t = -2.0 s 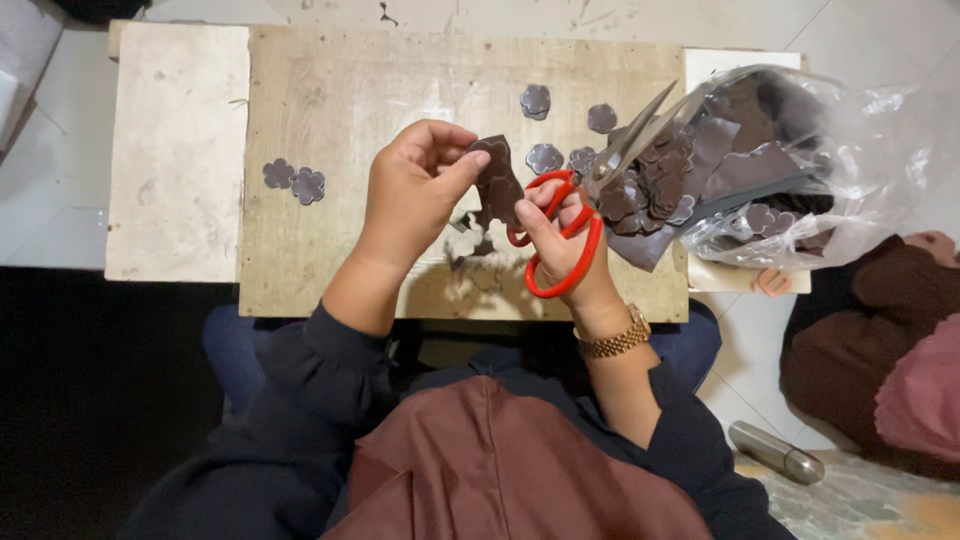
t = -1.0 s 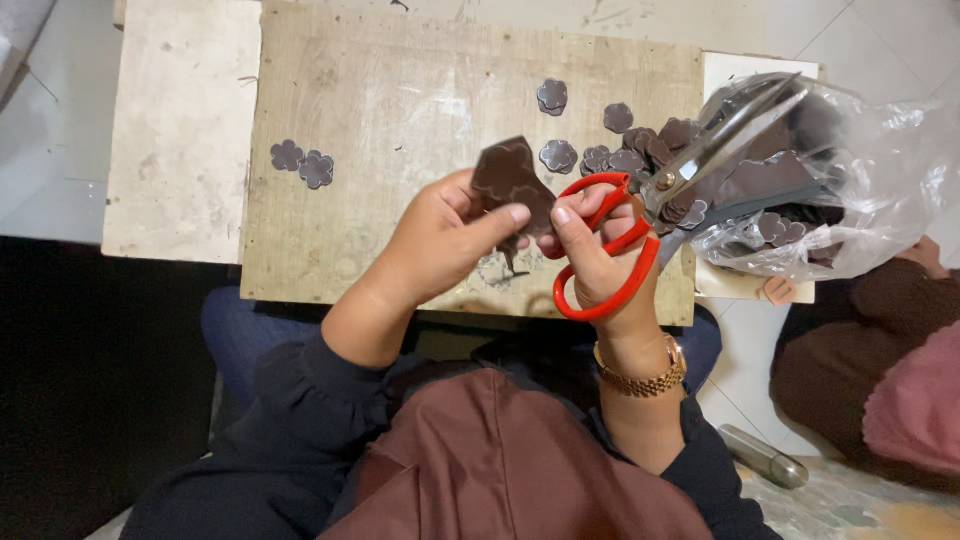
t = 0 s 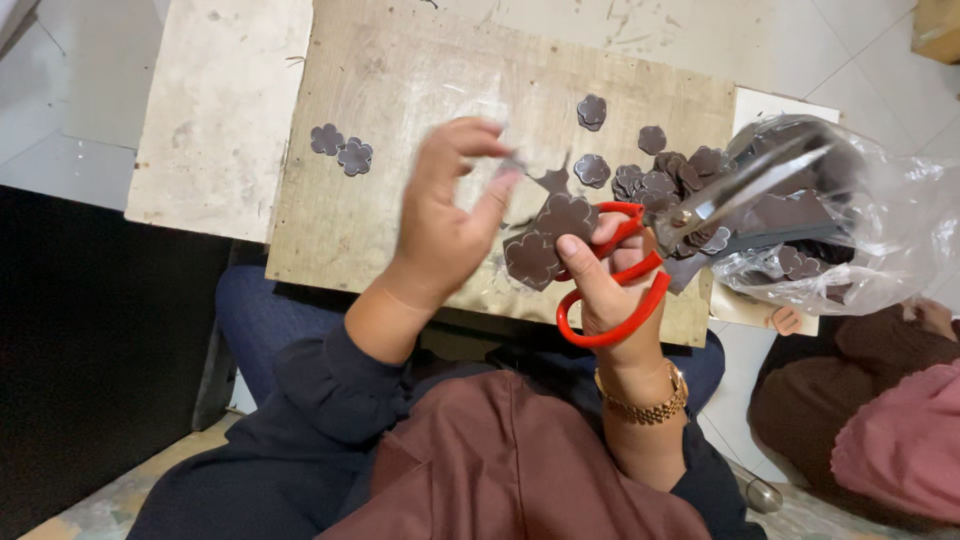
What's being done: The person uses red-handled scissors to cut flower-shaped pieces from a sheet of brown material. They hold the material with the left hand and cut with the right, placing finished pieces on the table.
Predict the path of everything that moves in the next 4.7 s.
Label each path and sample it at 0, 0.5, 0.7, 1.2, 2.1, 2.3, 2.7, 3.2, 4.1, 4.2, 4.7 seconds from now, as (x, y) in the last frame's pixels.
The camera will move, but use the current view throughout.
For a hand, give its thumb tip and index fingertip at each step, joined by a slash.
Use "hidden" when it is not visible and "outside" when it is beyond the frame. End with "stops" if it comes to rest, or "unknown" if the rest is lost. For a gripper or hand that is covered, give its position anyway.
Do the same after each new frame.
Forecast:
red-handled scissors: (660, 234) (672, 245) (611, 249) (560, 262) (570, 256) (571, 258) (570, 255) (566, 258) (573, 257) stops
brown piece with flower outlines: (546, 240) (573, 214) (555, 190) (550, 174) (554, 177) (557, 179) (553, 179) (553, 182) (565, 191) stops
left hand: (508, 176)/(497, 155) (566, 204)/(577, 207) (548, 191)/(548, 179) (538, 184)/(545, 164) (547, 196)/(542, 167) (549, 195)/(544, 171) (545, 194)/(537, 166) (541, 193)/(534, 164) (556, 203)/(546, 178) (557, 202)/(548, 178) (563, 216)/(552, 178)
right hand: (568, 245)/(596, 239) (588, 262)/(611, 256) (556, 278)/(573, 252) (527, 297)/(534, 268) (568, 298)/(541, 279) (572, 295)/(544, 281) (576, 283)/(538, 274) (578, 279)/(541, 286) (590, 287)/(541, 278) (592, 286)/(544, 284) (588, 283)/(544, 275)

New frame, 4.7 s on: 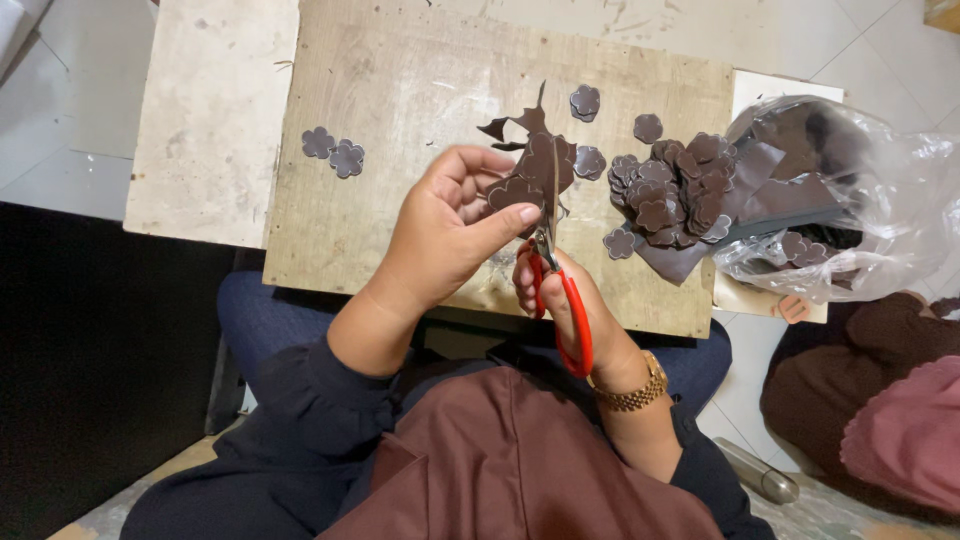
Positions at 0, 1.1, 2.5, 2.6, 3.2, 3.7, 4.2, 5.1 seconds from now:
brown piece with flower outlines: (526, 185) (523, 198) (523, 196) (524, 195) (521, 197) (520, 200) (522, 201) (520, 208)
left hand: (523, 211)/(512, 171) (525, 212)/(527, 214) (520, 210)/(506, 167) (519, 203)/(508, 172) (521, 209)/(523, 219) (519, 212)/(531, 220) (521, 213)/(533, 218) (522, 222)/(529, 229)
right hand: (553, 280)/(516, 273) (561, 291)/(526, 288) (560, 291)/(535, 294) (555, 284)/(533, 288) (551, 291)/(515, 282) (556, 291)/(518, 292) (562, 289)/(527, 297) (568, 302)/(521, 297)

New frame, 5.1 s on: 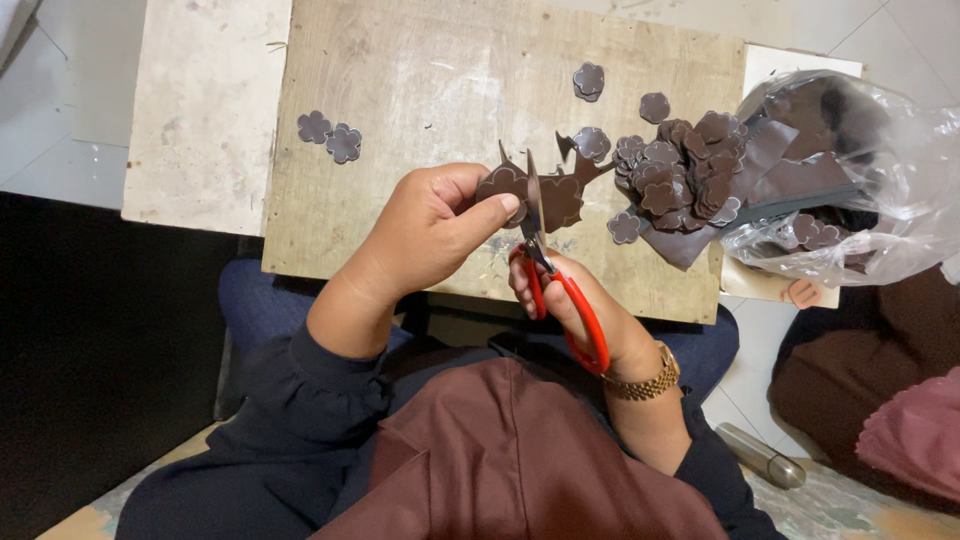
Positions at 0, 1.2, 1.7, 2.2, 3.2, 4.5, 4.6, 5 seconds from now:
left hand: (511, 203)/(519, 211) (512, 204)/(520, 210) (508, 200)/(520, 201) (501, 204)/(500, 219) (504, 206)/(503, 203) (516, 200)/(508, 176) (517, 202)/(505, 177) (508, 200)/(494, 175)
right hand: (558, 287)/(512, 282) (563, 280)/(530, 299) (557, 283)/(530, 299) (550, 289)/(518, 297) (549, 287)/(506, 289) (546, 289)/(521, 278) stops

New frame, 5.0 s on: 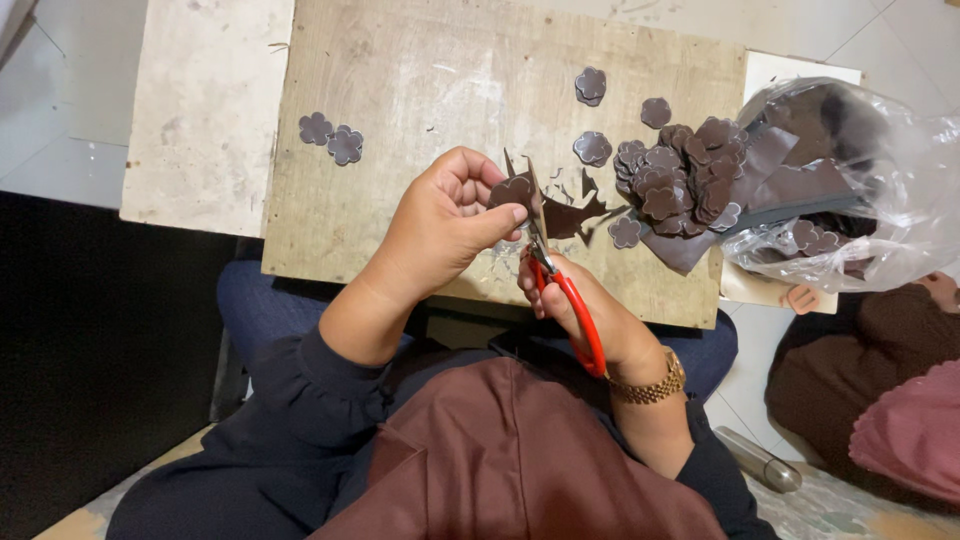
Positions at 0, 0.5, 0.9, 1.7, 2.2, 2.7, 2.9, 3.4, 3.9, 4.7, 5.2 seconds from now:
brown piece with flower outlines: (513, 195) (529, 206) (526, 205) (533, 210) (526, 211) (530, 222) (527, 222) (523, 221) (525, 219) (533, 218) (528, 206)
left hand: (518, 209)/(503, 184) (525, 212)/(522, 205) (524, 212)/(525, 203) (532, 219)/(536, 209) (527, 212)/(523, 200) (529, 218)/(530, 209) (525, 218)/(526, 209) (520, 220)/(515, 216) (520, 214)/(510, 213) (525, 210)/(517, 209) (530, 202)/(527, 201)
right hand: (551, 291)/(526, 288) (568, 295)/(516, 261) (572, 297)/(521, 276) (569, 299)/(525, 281) (567, 309)/(514, 278) (564, 306)/(517, 291) (560, 307)/(523, 297) (554, 296)/(517, 294) (551, 284)/(520, 287) (563, 287)/(533, 291) (574, 287)/(540, 287)

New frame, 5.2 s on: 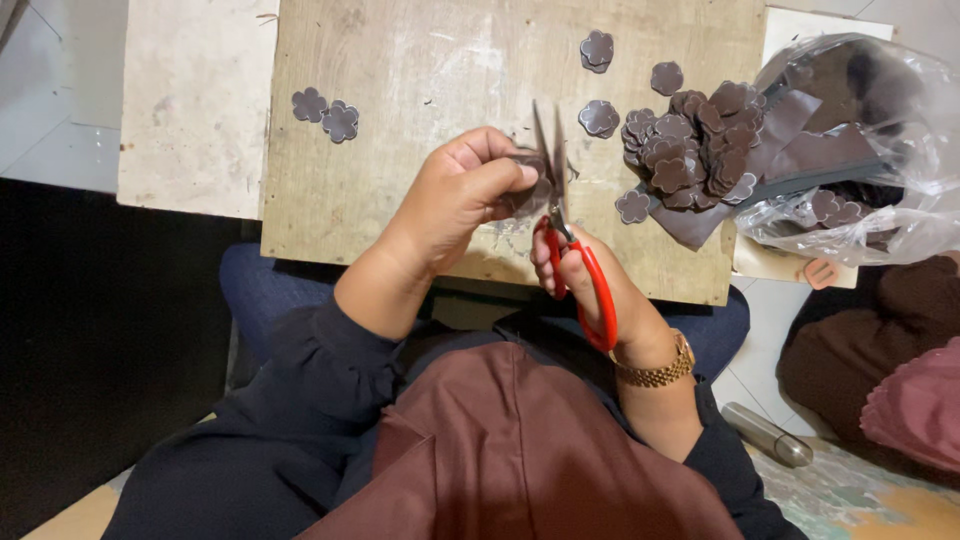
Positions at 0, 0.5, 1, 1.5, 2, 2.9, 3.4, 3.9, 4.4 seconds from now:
red-handled scissors: (558, 224) (548, 230) (551, 222) (555, 223) (554, 226) (540, 228) (541, 227) (564, 184) (529, 236)
brown piece with flower outlines: (525, 171) (510, 164) (518, 163) (521, 165) (516, 167) (498, 168) (493, 160) (524, 106) (495, 163)
left hand: (526, 166)/(523, 165) (518, 163)/(522, 147) (524, 161)/(521, 149) (530, 163)/(526, 153) (529, 166)/(528, 156) (512, 173)/(485, 143) (506, 170)/(485, 139) (521, 124)/(535, 133) (494, 177)/(508, 173)
right hand: (573, 256)/(539, 258) (556, 264)/(520, 252) (555, 252)/(524, 251) (565, 249)/(527, 248) (565, 255)/(541, 264) (549, 251)/(525, 265) (542, 244)/(530, 264) (566, 201)/(539, 220) (531, 271)/(495, 266)

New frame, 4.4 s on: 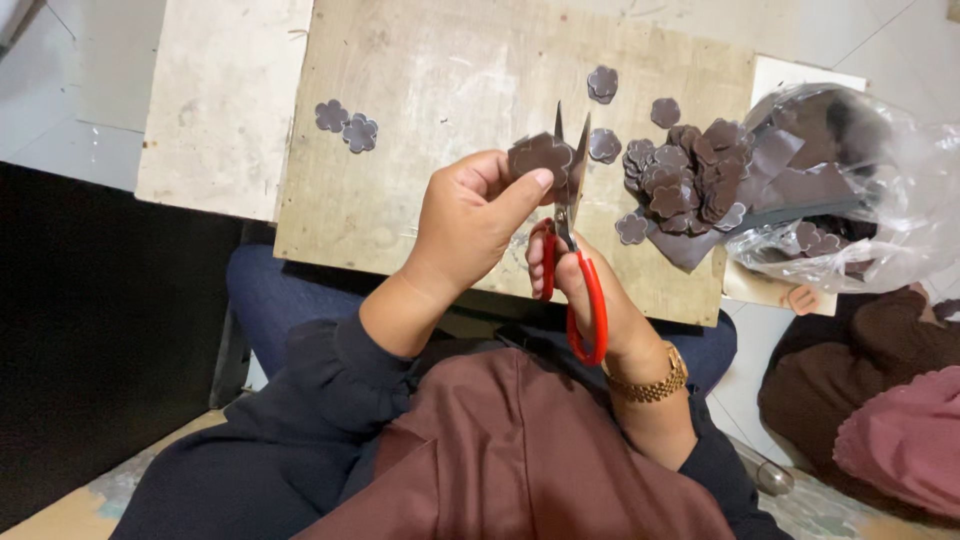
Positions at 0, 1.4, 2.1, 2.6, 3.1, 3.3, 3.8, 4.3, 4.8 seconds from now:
brown piece with flower outlines: (542, 165) (540, 169) (541, 180) (536, 180) (538, 181) (537, 180) (533, 185) stops
left hand: (541, 177)/(551, 175) (541, 178)/(542, 188) (545, 193)/(551, 198) (537, 190)/(549, 190) (547, 196)/(553, 198) stops
right hand: (571, 259)/(529, 258) (581, 261)/(553, 278) (583, 267)/(542, 269) (583, 268)/(543, 275) (582, 272)/(538, 272) (583, 272)/(540, 270) (577, 276)/(532, 267) (583, 274)/(536, 273) (583, 271)/(543, 285)

